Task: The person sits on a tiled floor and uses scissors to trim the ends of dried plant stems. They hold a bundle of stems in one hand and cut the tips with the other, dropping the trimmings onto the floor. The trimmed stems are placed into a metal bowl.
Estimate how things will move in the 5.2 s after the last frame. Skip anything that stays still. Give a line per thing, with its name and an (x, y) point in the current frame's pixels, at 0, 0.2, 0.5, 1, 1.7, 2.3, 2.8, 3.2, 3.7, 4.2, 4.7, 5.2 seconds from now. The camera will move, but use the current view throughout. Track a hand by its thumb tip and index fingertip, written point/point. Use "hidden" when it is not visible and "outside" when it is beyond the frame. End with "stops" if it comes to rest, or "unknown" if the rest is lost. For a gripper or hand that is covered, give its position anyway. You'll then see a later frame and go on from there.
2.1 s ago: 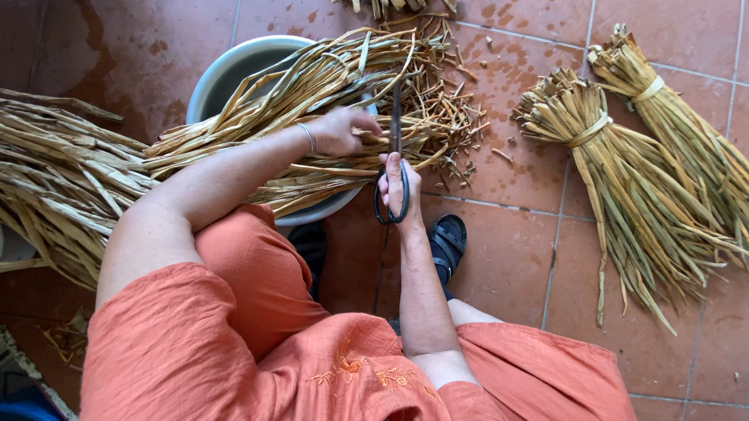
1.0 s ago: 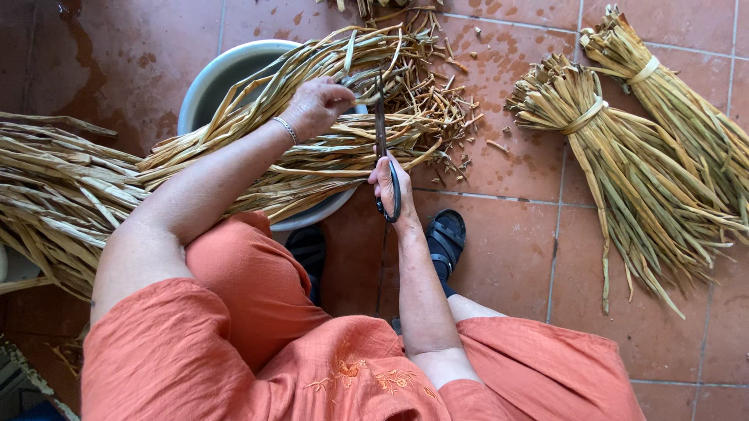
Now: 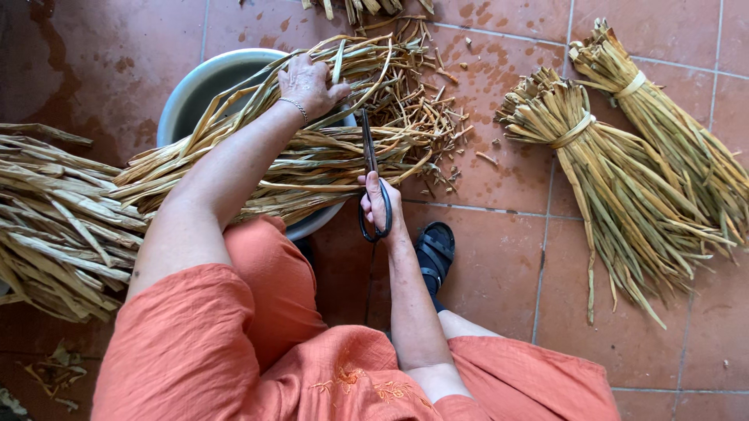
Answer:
black-handled metal scissors: (372, 175) (383, 166) (397, 158) (415, 158) (420, 168) (438, 175) (412, 174) (432, 169) (453, 179) (378, 184) (376, 177) (386, 172)
loose bunch of dried stems: (258, 103) (273, 108) (273, 108) (273, 108) (273, 108) (273, 108) (273, 108) (273, 108) (273, 108) (261, 116) stops
left hand: (344, 86)/(328, 74) (345, 78)/(345, 74) (349, 93)/(356, 89) (343, 103)/(353, 101) (352, 167)/(350, 145) (361, 130)/(356, 113) (369, 121)/(367, 119) (361, 128)/(362, 125) (367, 164)/(374, 140) (321, 125)/(323, 116) (326, 114)/(326, 101) (327, 105)/(325, 97)
right hand: (373, 174)/(358, 182) (391, 171)/(369, 168) (410, 166)/(383, 156) (437, 173)/(397, 151) (428, 176)/(403, 168) (440, 183)/(426, 162) (437, 178)/(396, 170) (455, 178)/(414, 164) (462, 181)/(434, 171) (389, 175)/(362, 189) (384, 174)/(358, 182) (396, 174)/(368, 174)

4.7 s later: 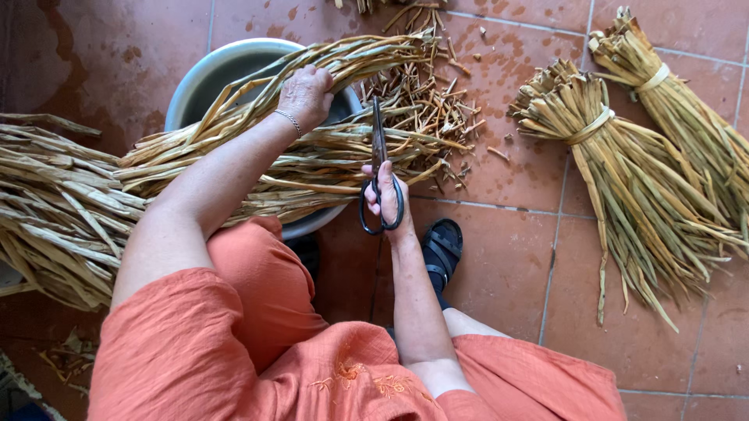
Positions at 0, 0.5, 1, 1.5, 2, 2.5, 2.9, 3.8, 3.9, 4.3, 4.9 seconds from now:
black-handled metal scissors: (380, 166) (391, 161) (391, 157) (379, 157) (399, 153) (412, 155) (382, 169) (382, 155) (380, 158) (366, 163) (367, 159)
single dried stem: hidden (329, 91) (336, 92) (329, 91) (342, 103) hidden hidden hidden hidden hidden hidden
left hand: (331, 100)/(331, 87) (332, 91)/(330, 83) (346, 103)/(344, 98) (341, 95)/(343, 93) (348, 105)/(351, 111) (355, 131)/(352, 125) (348, 115)/(352, 117) (341, 89)/(341, 79) (345, 91)/(344, 85) (346, 100)/(345, 97) (345, 104)/(341, 98)
right hand: (389, 163)/(362, 171) (401, 164)/(373, 163) (403, 165)/(376, 157) (390, 163)/(364, 159) (411, 160)/(382, 155) (417, 157)/(390, 157) (392, 161)/(366, 174) (393, 166)/(367, 157) (390, 166)/(366, 156) (366, 168)/(353, 166) (369, 164)/(353, 166)

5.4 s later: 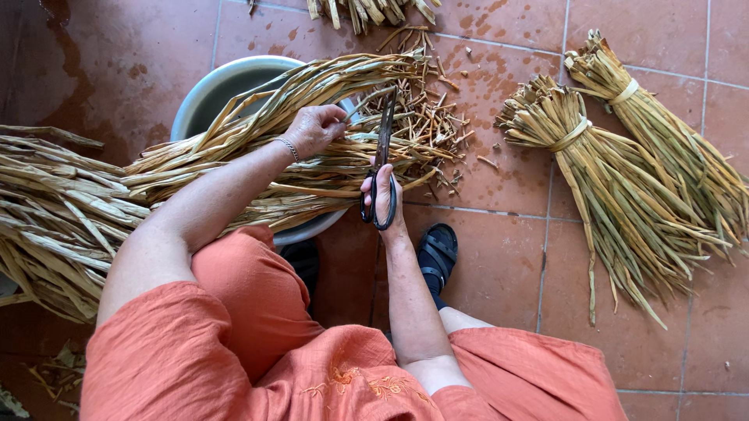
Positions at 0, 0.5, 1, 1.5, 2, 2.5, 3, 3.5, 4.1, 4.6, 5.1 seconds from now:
black-handled metal scissors: (383, 159) (390, 162) (373, 171) (374, 166) (374, 158) (379, 162) (384, 157) (406, 152) (416, 157) (402, 160) (388, 163)
left hand: (345, 127)/(347, 122) (345, 145)/(353, 145) (334, 103)/(333, 96) (331, 94)/(324, 87) (334, 111)/(342, 98) (341, 105)/(338, 105) (332, 101)/(336, 95) (335, 123)/(344, 122) (335, 115)/(341, 111) (346, 105)/(352, 102) (353, 102)/(356, 97)
right hand: (390, 167)/(371, 159) (394, 165)/(370, 167) (379, 165)/(357, 181) (381, 165)/(358, 174) (373, 167)/(366, 163) (380, 164)/(363, 168) (392, 165)/(373, 155) (414, 160)/(392, 151) (422, 161)/(397, 157) (410, 167)/(384, 157) (406, 168)/(373, 162)

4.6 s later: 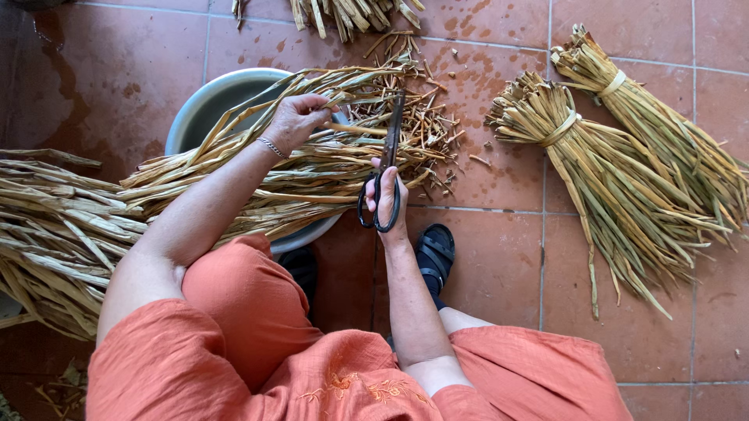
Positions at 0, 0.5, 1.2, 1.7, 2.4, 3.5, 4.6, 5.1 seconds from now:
black-handled metal scissors: (387, 164) (374, 167) (395, 163) (374, 176) (367, 184) (412, 97) (420, 181) (400, 192)
loose bunch of dried stems: (255, 129) (255, 129) (255, 129) (255, 129) (254, 136) (257, 145) (260, 156) (243, 148)
left hand: (331, 114)/(336, 110) (336, 111)/(339, 105) (344, 128)/(350, 124) (345, 137)/(355, 130) (307, 119)/(298, 108) (297, 99)/(303, 90) (315, 131)/(319, 129) (313, 154)/(320, 147)
right hand: (396, 170)/(371, 162) (392, 171)/(360, 168) (404, 167)/(379, 165) (380, 172)/(361, 185) (368, 179)/(354, 195) (418, 106)/(409, 110) (433, 193)/(411, 185) (413, 206)/(392, 193)

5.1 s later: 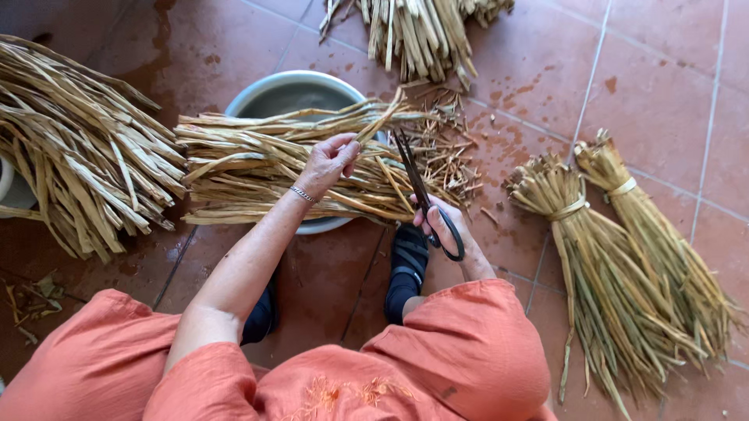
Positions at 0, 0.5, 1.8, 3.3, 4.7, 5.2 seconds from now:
black-handled metal scissors: (423, 195) (421, 188) (429, 171) (446, 183) (408, 183) (413, 190)
single dried stem: (355, 143) (365, 155) (357, 164) (375, 162) hidden hidden
left hand: (357, 142)/(364, 139) (365, 160)/(370, 152) (354, 169)/(359, 162) (378, 173)/(380, 163) (370, 142)/(367, 140) (377, 140)/(368, 143)
right hand: (432, 208)/(414, 196) (412, 201)/(418, 182) (451, 172)/(412, 176) (448, 193)/(429, 186) (400, 185)/(403, 177) (416, 185)/(401, 204)

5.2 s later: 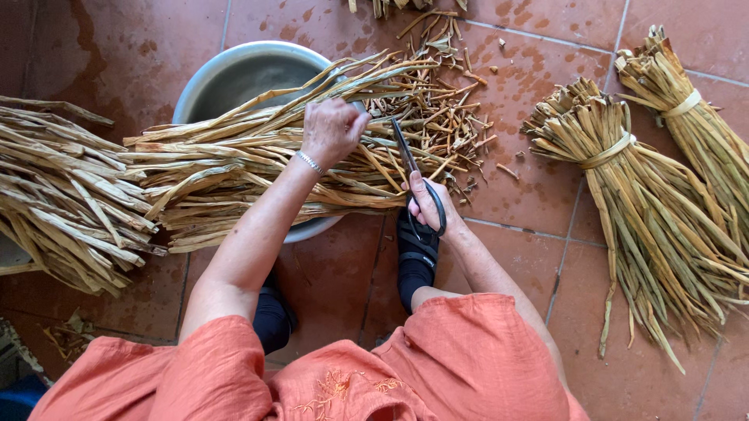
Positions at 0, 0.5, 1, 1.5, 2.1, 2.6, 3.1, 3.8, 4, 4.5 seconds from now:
black-handled metal scissors: (414, 178) (415, 180) (449, 166) (463, 166) (431, 170) (446, 161) (440, 168) (474, 177) (476, 179) (426, 174)
single dried stem: hidden hidden (357, 95) (356, 102) (350, 98) (357, 112) (340, 107) hidden hidden hidden
left hand: (367, 122)/(356, 126) (365, 77)/(361, 73) (367, 99)/(366, 95) (368, 106)/(364, 100) (361, 100)/(362, 99) (364, 114)/(370, 118) (356, 111)/(354, 119) (360, 193)/(358, 128) (257, 184)/(237, 109) (347, 74)/(334, 54)
right hand: (417, 176)/(404, 192) (418, 183)/(403, 192) (452, 180)/(439, 157) (464, 176)/(445, 168) (440, 179)/(419, 170) (443, 167)/(430, 164) (436, 176)/(437, 157) (481, 176)/(454, 180) (480, 184)/(458, 178) (426, 183)/(413, 178)

